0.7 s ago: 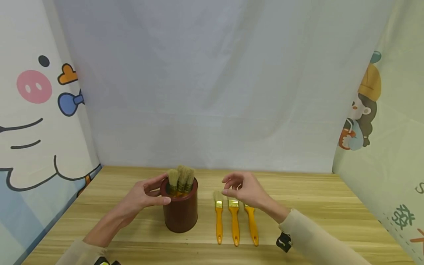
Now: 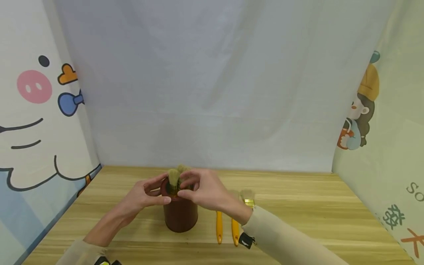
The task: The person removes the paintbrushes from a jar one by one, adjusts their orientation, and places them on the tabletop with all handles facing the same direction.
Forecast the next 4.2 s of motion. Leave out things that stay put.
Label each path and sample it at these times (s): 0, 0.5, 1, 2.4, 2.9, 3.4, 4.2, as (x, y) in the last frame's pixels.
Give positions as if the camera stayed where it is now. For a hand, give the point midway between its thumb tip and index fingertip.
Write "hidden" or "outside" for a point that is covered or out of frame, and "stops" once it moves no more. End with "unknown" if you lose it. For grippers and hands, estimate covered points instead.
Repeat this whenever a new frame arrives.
narrow yellow-handled paintbrush: (174, 187) (174, 187) (169, 181) (177, 190) (181, 181) (191, 162) (218, 174)
right hand: (178, 183) (171, 179) (167, 176) (174, 174) (178, 163) (189, 142) (216, 151)

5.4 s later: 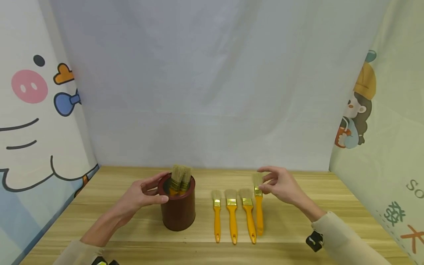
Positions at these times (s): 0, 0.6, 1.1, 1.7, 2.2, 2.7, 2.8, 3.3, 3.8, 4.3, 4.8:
narrow yellow-handled paintbrush: (258, 201) (268, 212) (265, 214) stops
right hand: (252, 176) (258, 185) (257, 189) (255, 191) (254, 192) (255, 192) (255, 192) (255, 192) (256, 187) (232, 187) (196, 182)

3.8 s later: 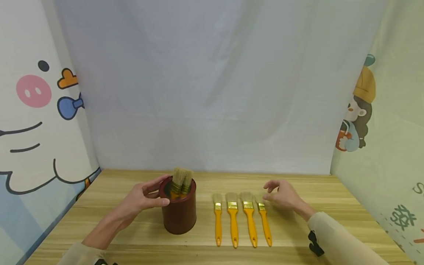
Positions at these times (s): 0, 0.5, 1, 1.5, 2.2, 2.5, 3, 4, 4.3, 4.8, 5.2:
wide yellow-handled paintbrush: (175, 191) (175, 191) (175, 191) (175, 191) (172, 190) (171, 191) (171, 193) (170, 190) (171, 193) (175, 191) (178, 180)
right hand: (257, 190) (233, 190) (196, 185) (181, 179) (172, 178) (173, 177) (172, 179) (169, 179) (172, 176) (176, 168) (180, 156)

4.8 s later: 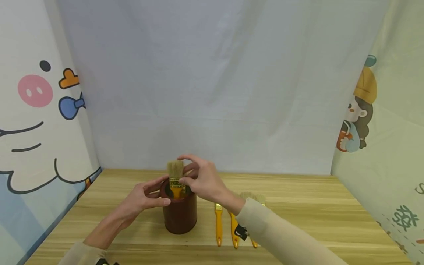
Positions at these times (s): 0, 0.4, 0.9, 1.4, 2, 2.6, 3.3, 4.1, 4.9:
wide yellow-handled paintbrush: (176, 191) (179, 180) (186, 164) (197, 161) (212, 181) (229, 198) (259, 202) (280, 211) (279, 216)
right hand: (177, 168) (181, 157) (189, 142) (200, 139) (214, 157) (229, 174) (257, 177) (272, 186) (272, 193)

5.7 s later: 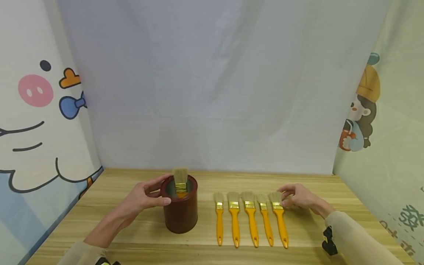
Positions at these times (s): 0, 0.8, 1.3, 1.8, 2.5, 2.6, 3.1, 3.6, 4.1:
right hand: (273, 194) (273, 195) (271, 189) (249, 185) (203, 177) (197, 176) (183, 174) (180, 172) (177, 175)

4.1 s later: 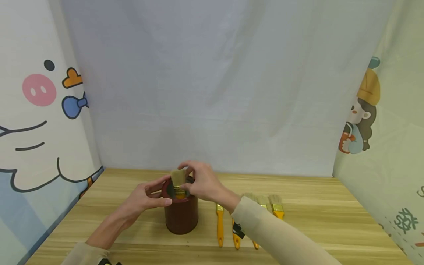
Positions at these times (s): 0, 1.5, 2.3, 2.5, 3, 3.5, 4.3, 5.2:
wide yellow-handled paintbrush: (180, 194) (177, 194) (186, 174) (189, 166) (209, 159) (225, 181) (270, 196) (298, 214)
right hand: (178, 176) (176, 173) (186, 150) (191, 144) (211, 137) (224, 158) (266, 172) (289, 189)

